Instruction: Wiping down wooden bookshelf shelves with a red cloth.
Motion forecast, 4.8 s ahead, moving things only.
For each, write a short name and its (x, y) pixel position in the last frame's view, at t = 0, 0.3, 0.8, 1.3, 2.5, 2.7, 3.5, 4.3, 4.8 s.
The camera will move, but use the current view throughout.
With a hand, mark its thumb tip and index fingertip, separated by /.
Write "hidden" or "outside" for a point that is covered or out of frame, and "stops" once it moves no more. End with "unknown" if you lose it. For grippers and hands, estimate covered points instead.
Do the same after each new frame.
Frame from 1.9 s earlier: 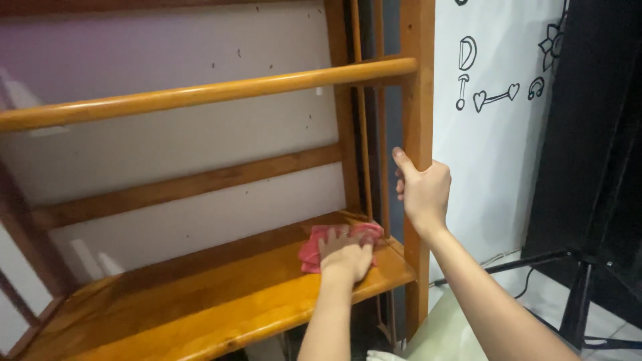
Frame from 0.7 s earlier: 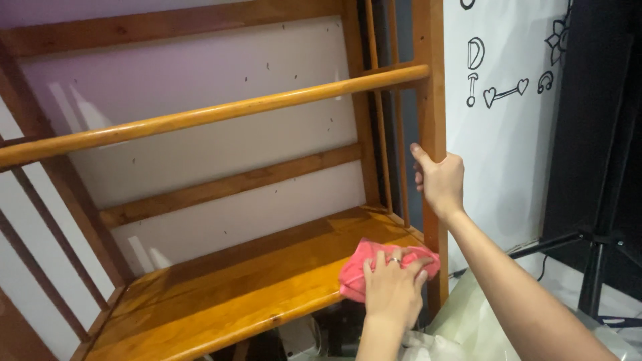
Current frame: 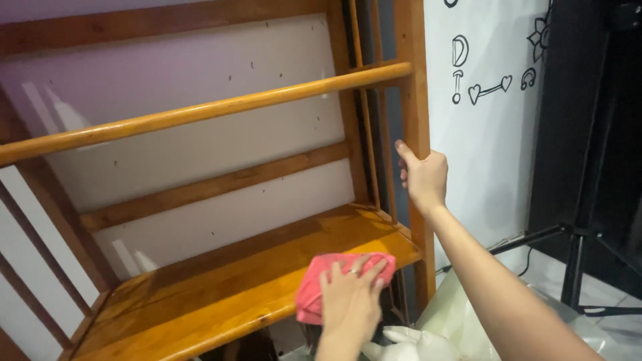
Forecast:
red cloth: (343, 284) (373, 272) (365, 250) (365, 249) (375, 269) (356, 269) (147, 336) (107, 337) (122, 309)
left hand: (380, 282)/(382, 260) (404, 264)/(397, 240) (395, 230)/(383, 234) (395, 232)/(385, 233) (402, 272)/(404, 250) (383, 257)/(372, 249) (177, 315)/(165, 315) (143, 317)/(133, 297) (156, 293)/(151, 281)

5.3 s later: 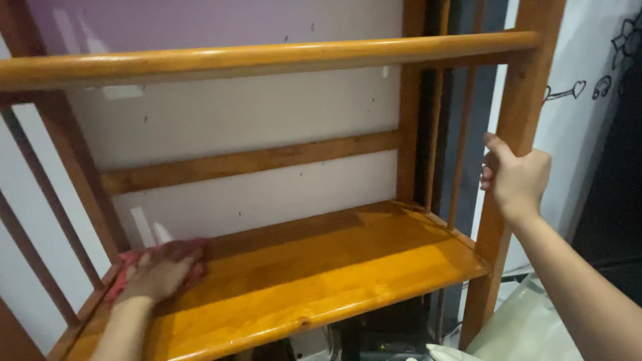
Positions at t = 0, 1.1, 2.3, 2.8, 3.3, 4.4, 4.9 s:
red cloth: (160, 268) (364, 222) (406, 255) (253, 292) (129, 333) (132, 291) (138, 276)
left hand: (201, 267)/(199, 250) (391, 215)/(383, 209) (437, 256)/(435, 244) (283, 283)/(283, 282) (164, 317)/(155, 313) (165, 278)/(163, 263) (172, 254)/(161, 244)
right hand: (487, 136)/(486, 155) (479, 139)/(473, 158) (476, 145)/(473, 159) (471, 152)/(470, 166) (469, 158)/(469, 169) (487, 148)/(494, 168) unknown

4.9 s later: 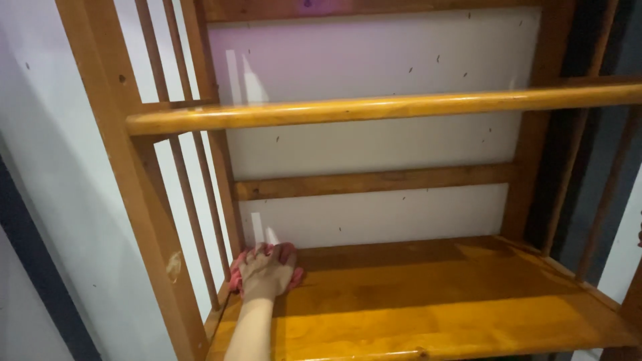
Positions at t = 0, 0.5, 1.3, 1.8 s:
red cloth: (266, 269) (266, 268) (274, 304) (392, 312)
left hand: (294, 255)/(282, 244) (295, 261)/(283, 249) (308, 299)/(298, 289) (431, 322)/(419, 296)

